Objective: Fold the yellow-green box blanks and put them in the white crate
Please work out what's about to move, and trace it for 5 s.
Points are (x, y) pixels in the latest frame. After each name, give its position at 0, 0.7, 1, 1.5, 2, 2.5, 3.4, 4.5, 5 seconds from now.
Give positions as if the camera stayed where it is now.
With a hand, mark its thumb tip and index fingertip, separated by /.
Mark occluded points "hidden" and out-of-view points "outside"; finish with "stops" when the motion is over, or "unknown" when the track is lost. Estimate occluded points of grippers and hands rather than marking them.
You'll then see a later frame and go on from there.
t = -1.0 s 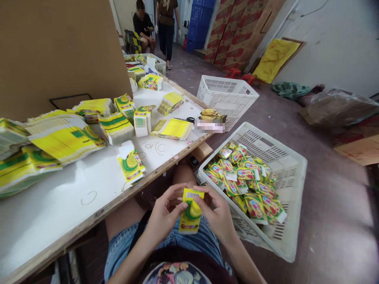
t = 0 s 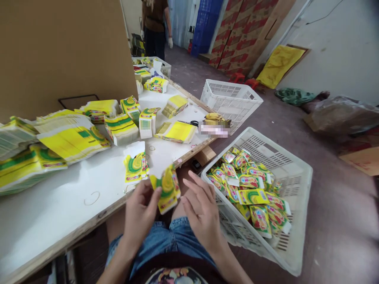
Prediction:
yellow-green box blank: (166, 189) (176, 200) (177, 209) (174, 207) (180, 207) (187, 217) (187, 211) hidden hidden
yellow-green box blank: hidden hidden hidden hidden hidden hidden (137, 166) (141, 170) (181, 209)
left hand: (159, 187)/(157, 185) (175, 198)/(174, 198) (179, 202)/(183, 203) (174, 197)/(184, 200) (179, 197)/(183, 198) (185, 217)/(183, 196) (187, 209)/(187, 191) (138, 178)/(136, 175) (182, 206)/(191, 204)
right hand: (186, 196)/(183, 182) (182, 208)/(177, 188) (185, 206)/(182, 196) (187, 203)/(185, 187) (187, 199)/(187, 203) (194, 202)/(191, 202) (191, 203)/(190, 192) (197, 192)/(194, 183) (184, 199)/(188, 192)

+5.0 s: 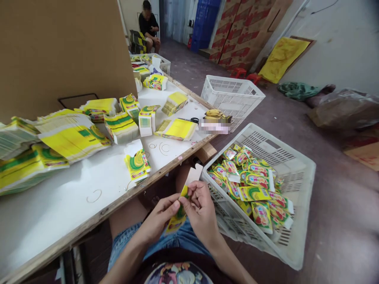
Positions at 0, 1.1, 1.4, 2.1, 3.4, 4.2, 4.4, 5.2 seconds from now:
yellow-green box blank: (181, 205) (194, 217) (191, 210) (191, 210) (248, 196) stops
yellow-green box blank: hidden hidden hidden (139, 162) (183, 209) (190, 215) (192, 217) (190, 209)
left hand: (182, 202)/(191, 200) (192, 215)/(187, 187) (189, 206)/(191, 190) (191, 204)/(188, 188) (183, 211)/(196, 204) (189, 216)/(185, 196) (190, 217)/(184, 188) (189, 207)/(189, 188)
right hand: (184, 195)/(189, 188) (202, 195)/(198, 189) (198, 199)/(193, 191) (194, 198)/(193, 187) (185, 200)/(190, 192) (197, 199)/(192, 198) (200, 197)/(196, 198) (194, 201)/(194, 187)

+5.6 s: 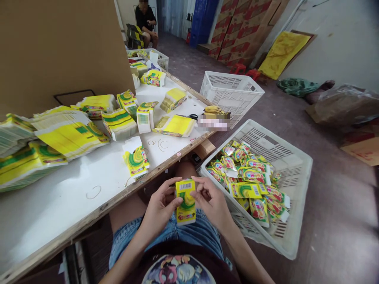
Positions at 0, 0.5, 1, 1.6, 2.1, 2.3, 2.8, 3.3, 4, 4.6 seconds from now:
yellow-green box blank: (186, 202) (184, 202) (239, 190) hidden hidden hidden hidden hidden hidden hidden
yellow-green box blank: hidden (135, 160) (133, 159) (187, 185) (182, 198) (188, 194) (193, 211) (190, 203) (191, 205) (239, 171)
left hand: (184, 198)/(183, 181) (183, 199)/(187, 194) (136, 165)/(116, 156) (183, 198)/(188, 193) (181, 193)/(187, 190) (185, 195)/(182, 181) (191, 210)/(187, 184) (187, 201)/(190, 184) (189, 200)/(188, 183) (187, 194)/(184, 179)
right hand: (192, 190)/(191, 180) (193, 193)/(194, 194) (229, 179)/(229, 176) (185, 191)/(188, 178) unknown

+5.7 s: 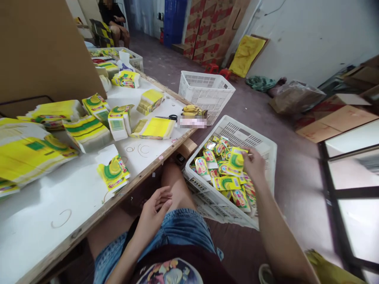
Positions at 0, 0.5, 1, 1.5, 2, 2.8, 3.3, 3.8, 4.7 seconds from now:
yellow-green box blank: (236, 161) (247, 213) stops
yellow-green box blank: (113, 171) (113, 171) (108, 173) (159, 193) (168, 208) (165, 212) (160, 207) (171, 199) (176, 210)
left hand: (172, 198)/(170, 188) (112, 169)/(92, 164) (98, 173)/(96, 177) (155, 195)/(153, 199) (170, 207)/(178, 200) (164, 203)/(175, 202) (162, 196)/(168, 193) (170, 203)/(162, 177) (176, 205)/(177, 188)
right hand: (242, 153)/(240, 150) (231, 179)/(228, 180) (178, 188)/(172, 189) (159, 200)/(153, 186) (170, 199)/(170, 191) (171, 207)/(169, 199) (170, 205)/(177, 179) (180, 196)/(181, 179) (180, 201)/(179, 189)

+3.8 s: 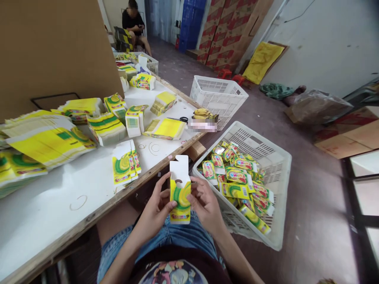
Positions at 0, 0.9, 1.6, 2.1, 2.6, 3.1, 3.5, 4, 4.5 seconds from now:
yellow-green box blank: (180, 196) (183, 207) (223, 166) (230, 161) stops
yellow-green box blank: hidden (125, 164) (125, 164) (123, 160) (181, 192) (173, 203) (183, 201) (186, 215) (182, 207)
left hand: (178, 199)/(171, 174) (184, 203)/(185, 187) (159, 178)/(150, 165) (120, 171)/(116, 171) (176, 202)/(175, 207) (172, 192)/(176, 191) (179, 202)/(175, 179) (185, 208)/(183, 186) (182, 203)/(185, 187)
right hand: (188, 194)/(190, 178) (187, 199)/(186, 188) (225, 176)/(233, 167) (190, 187)/(186, 187) (181, 191)/(182, 181) (181, 195)/(183, 187) (190, 196)/(190, 182) (197, 191)/(192, 182) (185, 199)/(185, 187)

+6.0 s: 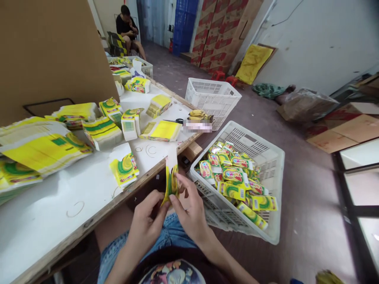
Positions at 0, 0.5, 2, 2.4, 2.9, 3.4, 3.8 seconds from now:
yellow-green box blank: (171, 185) (181, 189) (183, 211) (181, 207) (180, 208) (227, 167) (232, 175)
yellow-green box blank: (124, 168) (124, 168) (124, 168) (124, 168) (124, 168) (122, 165) (123, 158)
left hand: (167, 201)/(168, 208) (175, 205)/(174, 214) (182, 211)/(175, 183) (179, 204)/(179, 188) (180, 204)/(177, 188) (129, 173)/(112, 170) (127, 174)/(120, 178)
right hand: (174, 196)/(178, 176) (178, 194)/(183, 179) (193, 191)/(190, 180) (186, 202)/(183, 185) (184, 198)/(179, 185) (201, 184)/(203, 178) (187, 188)/(185, 185)

